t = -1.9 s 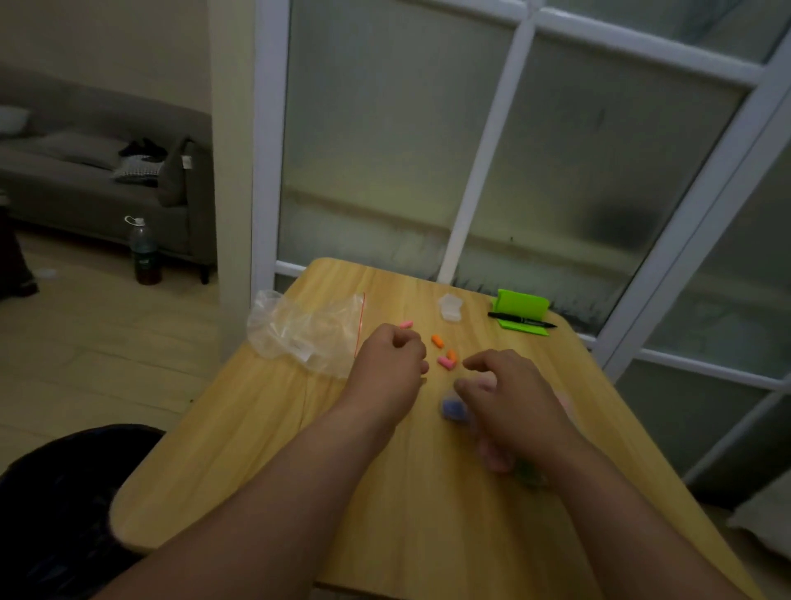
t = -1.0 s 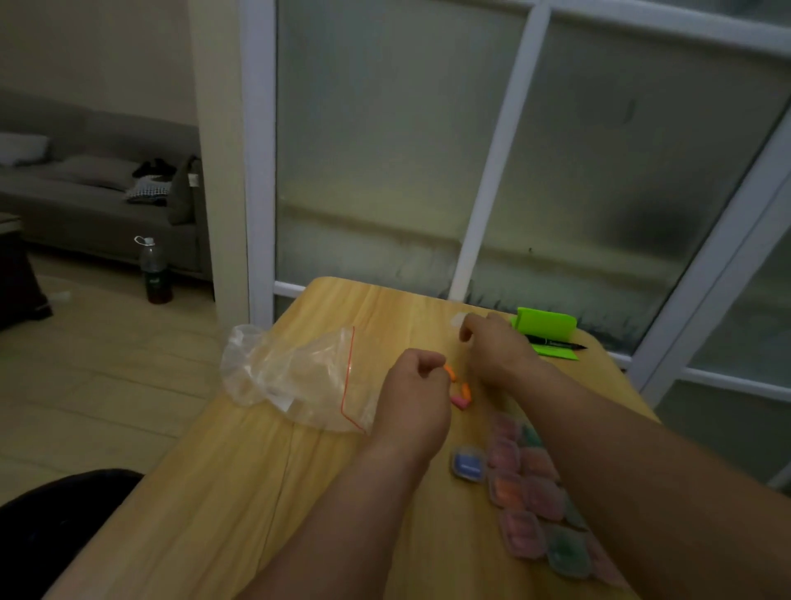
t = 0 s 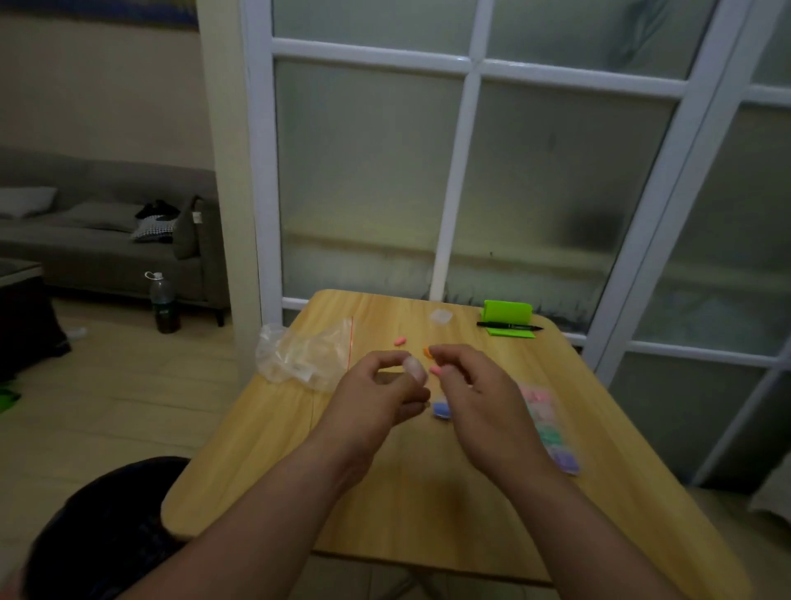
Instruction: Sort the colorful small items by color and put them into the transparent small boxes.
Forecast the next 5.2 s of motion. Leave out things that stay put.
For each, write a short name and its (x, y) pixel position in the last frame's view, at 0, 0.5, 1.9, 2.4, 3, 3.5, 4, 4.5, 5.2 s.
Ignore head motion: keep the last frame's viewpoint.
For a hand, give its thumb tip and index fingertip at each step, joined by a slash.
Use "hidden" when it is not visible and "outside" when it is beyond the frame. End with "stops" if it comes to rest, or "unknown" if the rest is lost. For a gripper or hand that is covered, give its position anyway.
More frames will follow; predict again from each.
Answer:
small transparent box: (415, 370) (434, 384) (428, 409) (429, 410) (384, 398) (382, 384) (381, 392) (390, 389) (386, 374)
small pink earplug: (435, 370) (435, 370) (435, 370) (435, 370) (435, 370) hidden hidden hidden (401, 394)
left hand: (423, 366)/(418, 359) (435, 376)/(432, 379) (431, 398)/(430, 399) (419, 422)/(426, 398) (386, 367)/(408, 385) (382, 354)/(407, 367) (379, 361)/(406, 382) (389, 368)/(420, 387) (382, 350)/(408, 365)
right hand: (445, 360)/(430, 342) (431, 376)/(425, 384) (428, 396)/(426, 398) (444, 373)/(433, 384) (470, 353)/(461, 357) (437, 362)/(438, 365) (424, 351)/(422, 351) (397, 404)/(386, 402) (409, 333)/(399, 327)

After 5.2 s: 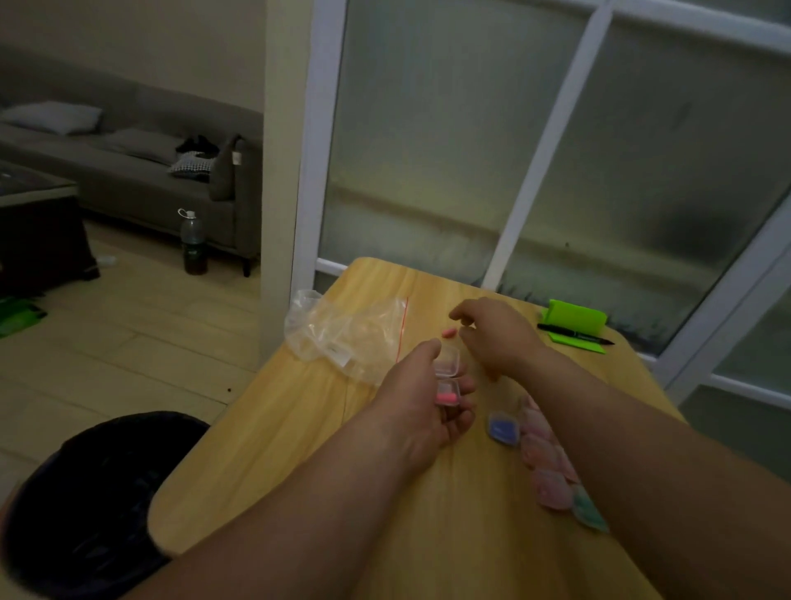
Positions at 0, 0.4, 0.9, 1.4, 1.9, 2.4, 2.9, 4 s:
small transparent box: (446, 380) (444, 379) (463, 399) (470, 414) (469, 413) (492, 418) hidden (507, 462)
small pink earplug: (446, 397) (446, 399) (463, 411) (469, 434) (468, 434) hidden hidden hidden
small pink earplug: (449, 333) (454, 350) (464, 380) (479, 424) (473, 433) hidden hidden hidden
left hand: (439, 345)/(469, 369) (438, 347)/(467, 370) (459, 357)/(491, 387) (481, 382)/(521, 410) (470, 366)/(517, 408) (508, 423)/(530, 425) (518, 433)/(536, 435) (487, 342)/(495, 330)
right hand: (463, 326)/(451, 315) (452, 329)/(449, 332) (499, 361)/(503, 364) (486, 425)/(476, 414) (502, 394)/(481, 382) (494, 425)/(513, 384) (505, 442)/(495, 406) (514, 341)/(512, 325)

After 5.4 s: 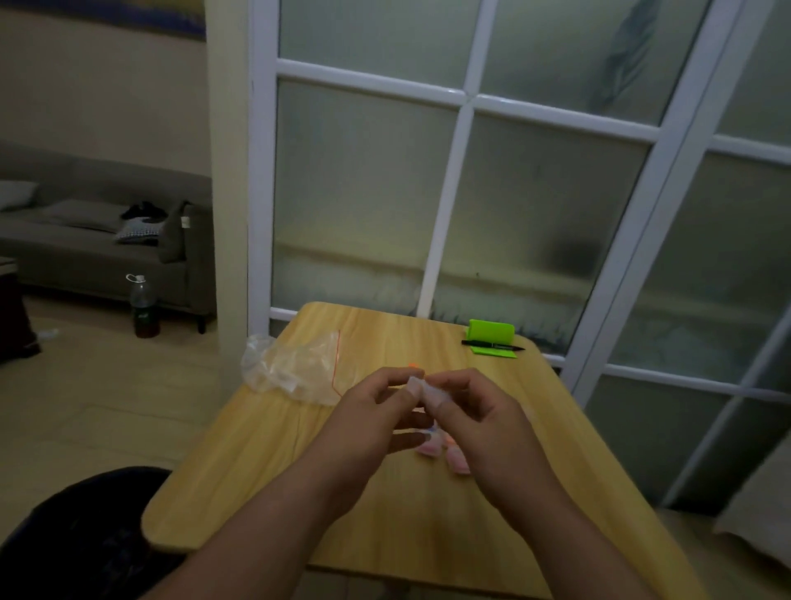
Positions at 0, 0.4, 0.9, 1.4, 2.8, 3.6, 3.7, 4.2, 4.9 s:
small transparent box: (425, 393) (427, 403) (427, 408) (427, 414) (387, 405) (385, 406) (386, 407) (386, 402) (383, 400)
small orange earplug: (422, 380) (422, 380) (422, 380) (422, 380) hidden (387, 409) stops
small orange earplug: (414, 368) (414, 368) (414, 368) (414, 368) (414, 368) (414, 368) (414, 368) (414, 368) (428, 342)
left hand: (417, 381)/(430, 377) (429, 392)/(442, 384) (423, 375)/(438, 402) (407, 374)/(423, 395) (371, 360)/(398, 392) (369, 359)/(416, 393) (370, 361)/(417, 394) (363, 354)/(400, 390) (362, 355)/(396, 391)
right hand: (432, 389)/(425, 386) (433, 388)/(429, 386) (429, 371)/(419, 401) (430, 394)/(418, 407) (421, 378)/(432, 386) (392, 410)/(385, 406) (393, 409)/(386, 405) (431, 373)/(427, 373) (430, 343)/(435, 341)

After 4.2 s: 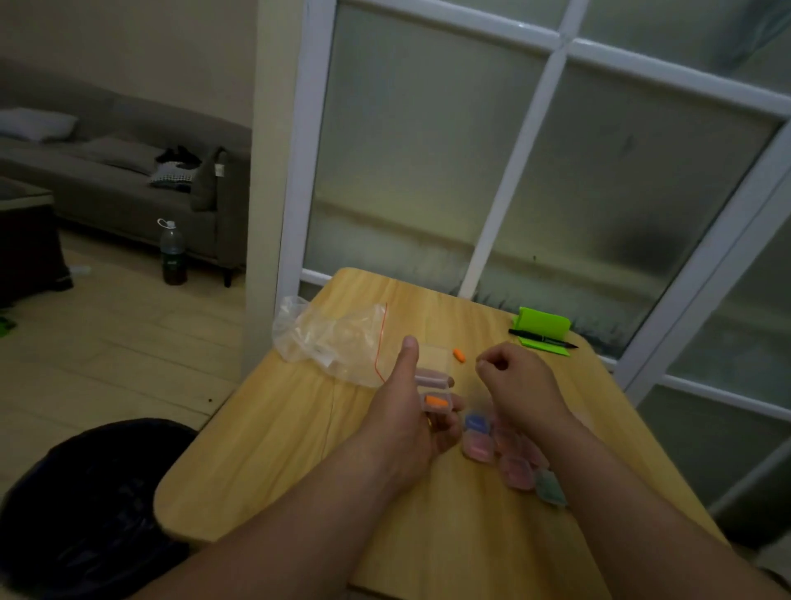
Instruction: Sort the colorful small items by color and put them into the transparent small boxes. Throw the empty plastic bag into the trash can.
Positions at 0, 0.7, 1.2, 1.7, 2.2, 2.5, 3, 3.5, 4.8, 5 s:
clear plastic zip bag: (334, 339) (334, 339) (334, 339) (334, 339) (334, 339) (334, 339) (334, 339) (334, 339) (357, 341) (358, 330)
small transparent box: (434, 393) (430, 390) (438, 396) (450, 396) (463, 394) (462, 392) (458, 379) (471, 382) (477, 392) hidden
small orange earplug: (459, 355) (481, 329) (440, 386) (448, 394) hidden hidden hidden hidden hidden hidden
left hand: (415, 336)/(451, 382) (413, 336)/(447, 382) (429, 344)/(476, 380) (423, 337)/(481, 384) (460, 367)/(480, 391) (457, 373)/(471, 390) (460, 372)/(476, 382) (422, 338)/(434, 357) (294, 304)/(315, 300) (311, 292)/(319, 285)
right hand: (481, 364)/(476, 363) (482, 330)/(487, 329) (446, 386)/(442, 384) (463, 373)/(453, 359) (460, 408)/(465, 381) (469, 383)/(464, 383) (455, 390)/(455, 373) (470, 385)/(475, 376) (391, 370)/(385, 374) (397, 356)/(394, 362)

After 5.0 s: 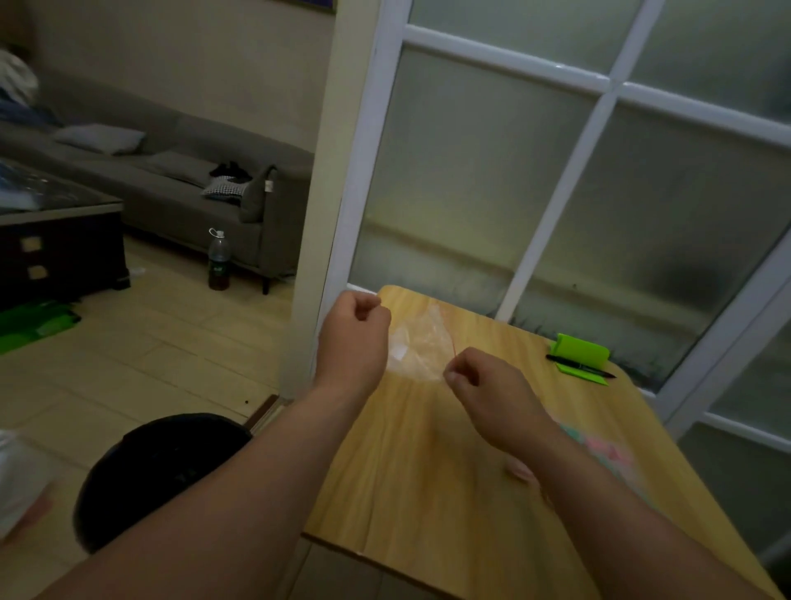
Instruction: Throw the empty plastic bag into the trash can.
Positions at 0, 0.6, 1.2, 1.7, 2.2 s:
clear plastic zip bag: (414, 346) (424, 438) (436, 423) (467, 426) (457, 417)
left hand: (378, 309)/(385, 304) (414, 319)/(416, 339) (426, 335)/(429, 357) (439, 349)/(442, 367) (431, 342)/(434, 360)
right hand: (449, 373)/(446, 378) (501, 390)/(499, 389) (532, 414)/(526, 396) (555, 401)/(545, 415) (544, 405)/(535, 419)

